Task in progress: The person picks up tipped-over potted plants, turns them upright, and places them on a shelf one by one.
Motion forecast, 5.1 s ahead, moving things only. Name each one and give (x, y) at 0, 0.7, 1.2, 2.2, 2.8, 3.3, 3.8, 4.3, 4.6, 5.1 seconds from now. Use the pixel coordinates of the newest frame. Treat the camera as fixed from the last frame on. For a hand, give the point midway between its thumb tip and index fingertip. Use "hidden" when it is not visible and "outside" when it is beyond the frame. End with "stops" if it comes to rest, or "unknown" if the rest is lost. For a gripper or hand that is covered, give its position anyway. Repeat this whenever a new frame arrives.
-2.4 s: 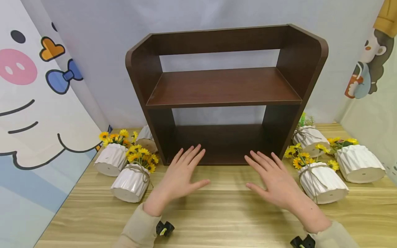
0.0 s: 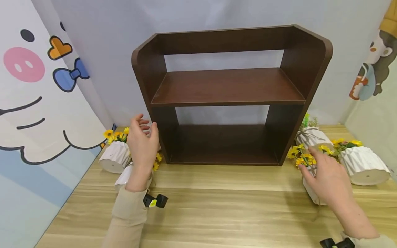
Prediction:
white pot of yellow flowers with twine: (314, 183) (314, 183) (315, 182) (316, 179) (314, 176) (315, 175) stops
left hand: (150, 119) (153, 111) stops
right hand: (295, 155) (303, 161) (303, 163) (303, 168) (302, 166) (304, 166) (306, 165) (309, 166) stops

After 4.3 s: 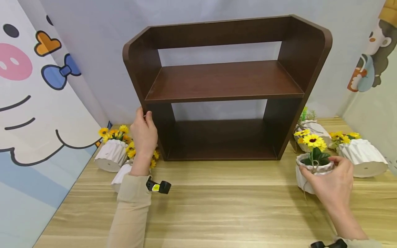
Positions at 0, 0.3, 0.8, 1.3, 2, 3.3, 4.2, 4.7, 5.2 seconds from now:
white pot of yellow flowers with twine: (314, 170) (314, 169) (313, 170) (312, 170) (308, 167) (303, 158) (282, 134) (270, 126) (259, 115)
right hand: (307, 161) (307, 160) (308, 160) (305, 160) (303, 160) (292, 153) (274, 130) (263, 123) (252, 111)

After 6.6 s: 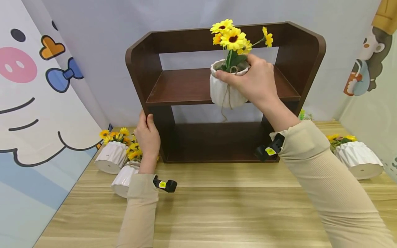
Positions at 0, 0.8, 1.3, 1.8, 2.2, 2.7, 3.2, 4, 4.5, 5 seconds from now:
white pot of yellow flowers with twine: (229, 77) (223, 72) (215, 70) (194, 69) (188, 67) (181, 67) stops
right hand: (222, 72) (218, 65) (211, 66) (191, 63) (186, 63) (181, 62) (182, 61) (183, 68) (186, 72) (195, 78)

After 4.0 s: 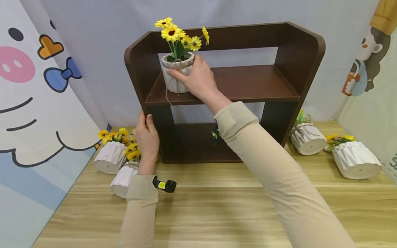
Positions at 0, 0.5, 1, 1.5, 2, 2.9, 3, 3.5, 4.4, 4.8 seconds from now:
right hand: (180, 68) (183, 72) (193, 78) (201, 83) (213, 90) (229, 102) (232, 105) (244, 113) (272, 130) (285, 133)

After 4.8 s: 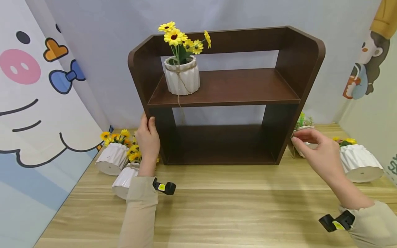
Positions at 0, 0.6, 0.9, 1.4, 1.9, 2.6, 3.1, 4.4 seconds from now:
white pot of mixed flowers: (360, 162) (360, 162) (360, 162) (360, 162) (347, 158) (348, 159) (348, 158) (351, 159)
right hand: (285, 135) (303, 144) (313, 142) (321, 142) (334, 144) (336, 145) (338, 146) (342, 154)

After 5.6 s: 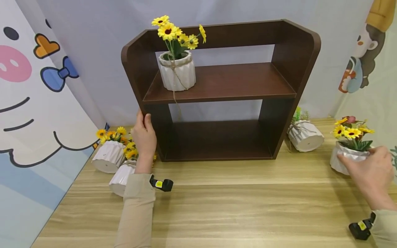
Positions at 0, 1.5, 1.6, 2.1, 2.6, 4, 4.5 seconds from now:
white pot of mixed flowers: (350, 153) (354, 161) (354, 160) (351, 160) (347, 155) (320, 122) (301, 114)
right hand: (345, 153) (351, 157) (351, 155) (347, 156) (346, 150) (312, 120) (296, 109)

